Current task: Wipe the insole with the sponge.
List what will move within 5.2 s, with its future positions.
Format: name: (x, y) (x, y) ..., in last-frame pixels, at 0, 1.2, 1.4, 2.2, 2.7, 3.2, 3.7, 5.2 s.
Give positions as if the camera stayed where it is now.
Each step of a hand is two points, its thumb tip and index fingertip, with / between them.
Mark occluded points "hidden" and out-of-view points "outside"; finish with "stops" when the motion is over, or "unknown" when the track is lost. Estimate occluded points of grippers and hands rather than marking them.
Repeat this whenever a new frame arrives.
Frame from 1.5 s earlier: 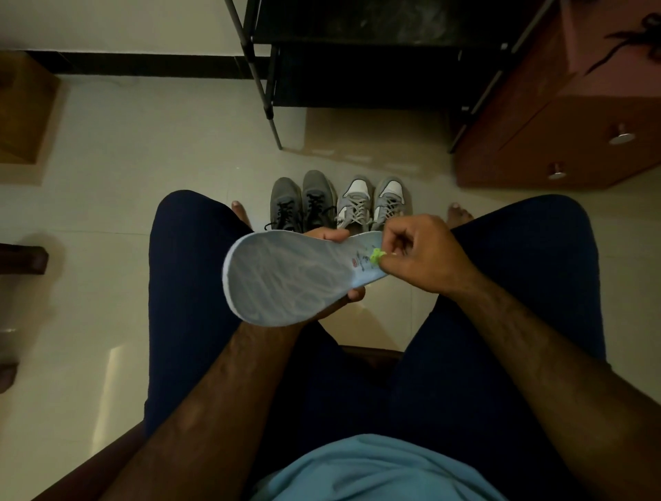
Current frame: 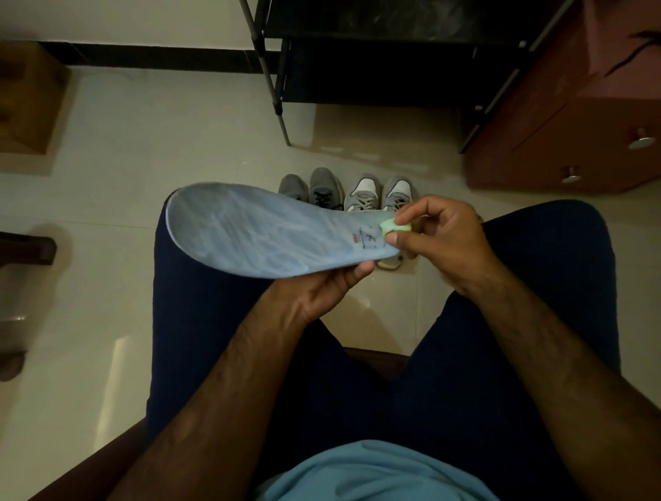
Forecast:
light blue insole: (289, 236) (287, 193) (290, 194) (286, 191) (297, 197) (297, 195) (309, 198) (317, 190)
small green sponge: (393, 226) (397, 223) (373, 237) (383, 237) (386, 226) (378, 239) (394, 220) (364, 257)
left hand: (367, 229)/(385, 223) (347, 226)/(361, 217) (352, 231)/(369, 223) (350, 230)/(366, 219) (355, 239)/(366, 227) (354, 242)/(367, 233) (359, 247)/(368, 234) (311, 203)/(355, 211)
right hand: (389, 239)/(399, 225) (395, 226)/(391, 214) (371, 241)/(366, 228) (377, 241)/(372, 230) (379, 229)/(376, 217) (373, 243)/(367, 233) (388, 222)/(384, 210) (357, 259)/(357, 252)

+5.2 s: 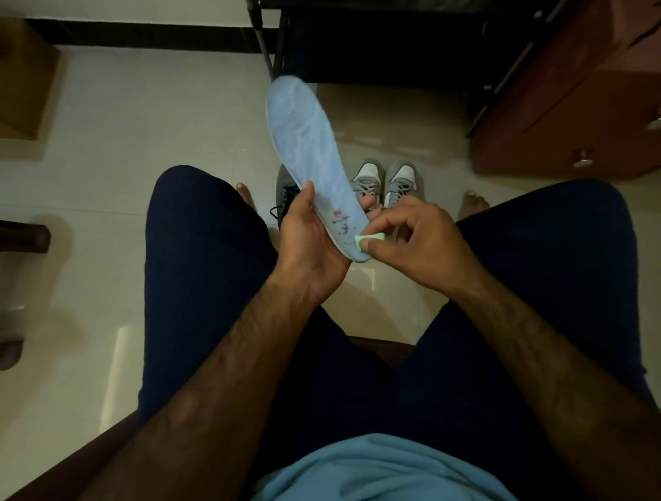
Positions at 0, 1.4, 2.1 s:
light blue insole: (318, 168) (349, 188) (350, 187)
small green sponge: (369, 241) (376, 228) (372, 242)
left hand: (312, 182)/(359, 191) (329, 200)/(366, 203) (329, 200)/(372, 203)

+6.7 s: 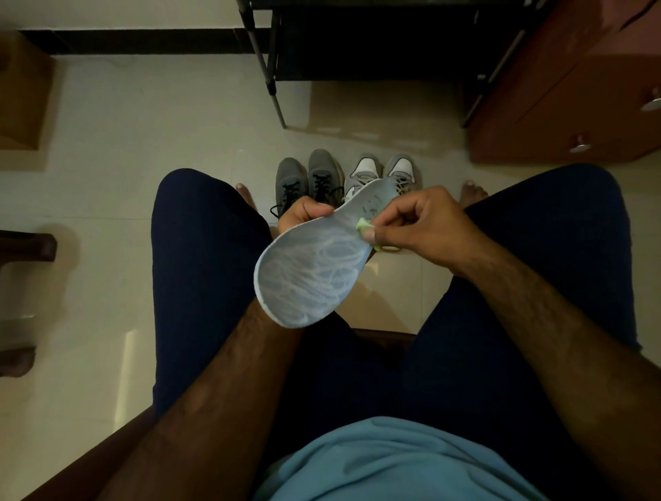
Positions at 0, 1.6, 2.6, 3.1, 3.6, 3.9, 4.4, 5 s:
small green sponge: (365, 226) (371, 224) (378, 209) (391, 193) (368, 216) (363, 224) (378, 205) (378, 207)
right hand: (366, 231)/(373, 229) (370, 227)/(379, 228) (373, 209)/(381, 210) (389, 191)/(395, 193) (364, 220)/(370, 211) (356, 223)/(356, 216) (370, 206)/(373, 198) (368, 207)/(371, 203)

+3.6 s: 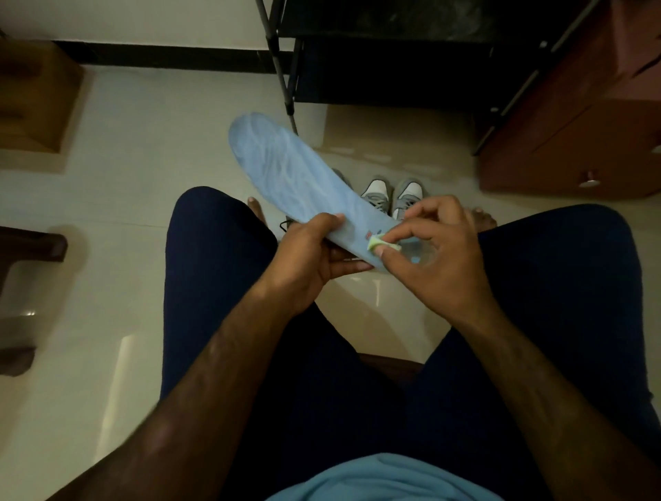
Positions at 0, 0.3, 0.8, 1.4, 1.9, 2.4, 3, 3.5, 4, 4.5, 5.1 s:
light blue insole: (318, 196) (323, 198) (332, 212) (330, 213) (333, 206) (336, 199) (341, 205) (342, 200) (340, 198) (357, 231) (363, 256)
small green sponge: (382, 245) (377, 252) (392, 233) (391, 236) (378, 255) (389, 230) (396, 235) (382, 247) (402, 225) (409, 217) (401, 204)
left hand: (344, 221)/(356, 219) (350, 230)/(360, 236) (355, 241)/(365, 242) (352, 241)/(358, 238) (352, 236)/(360, 238) (355, 224)/(360, 225) (362, 228)/(361, 230) (362, 230)/(369, 235) (366, 219)/(371, 216) (360, 213)/(385, 226) (376, 222)/(411, 234)
right hand: (377, 249)/(384, 240) (369, 251)/(370, 244) (384, 234)/(386, 227) (382, 235)/(384, 231) (369, 255)/(369, 252) (381, 233)/(382, 227) (385, 236)/(388, 235) (372, 249)/(372, 246) (393, 228)/(399, 225) (409, 218)/(408, 210) (402, 218)/(399, 208)

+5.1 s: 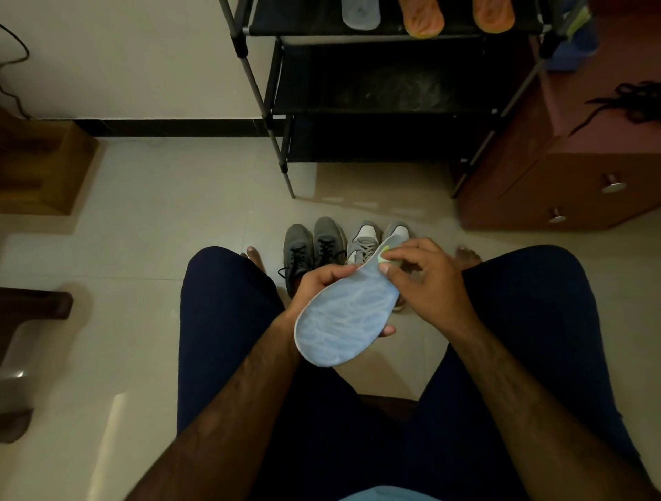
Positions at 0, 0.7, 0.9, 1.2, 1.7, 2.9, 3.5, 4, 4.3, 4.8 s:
light blue insole: (354, 303) (358, 304) (357, 304) (358, 304) (366, 304) (369, 302) (371, 305) (373, 302) (375, 296) (369, 294)
small green sponge: (384, 254) (378, 261) (371, 263) (378, 265) (387, 265) (377, 259) (379, 266) (381, 272) (409, 254) (384, 268)
right hand: (386, 266)/(383, 257) (384, 271)/(379, 266) (377, 276)/(372, 270) (384, 277)/(377, 273) (396, 266)/(387, 264) (383, 269)/(377, 265) (379, 274)/(374, 271) (384, 270)/(378, 265) (411, 261)/(408, 243) (388, 276)/(386, 264)

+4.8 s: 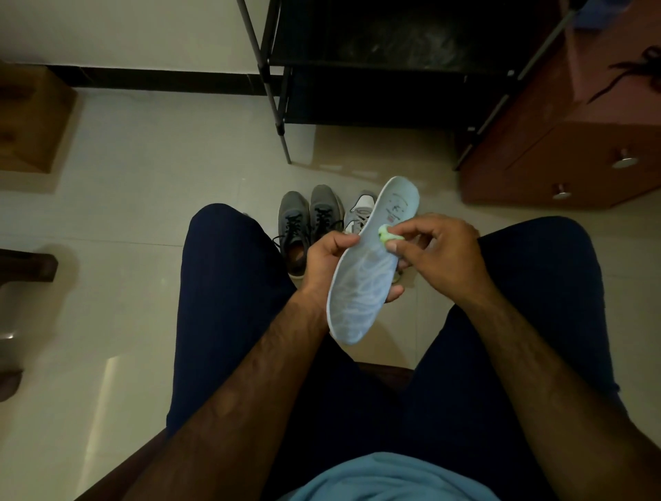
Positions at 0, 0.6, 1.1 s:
small green sponge: (387, 234) (379, 240) (396, 223)

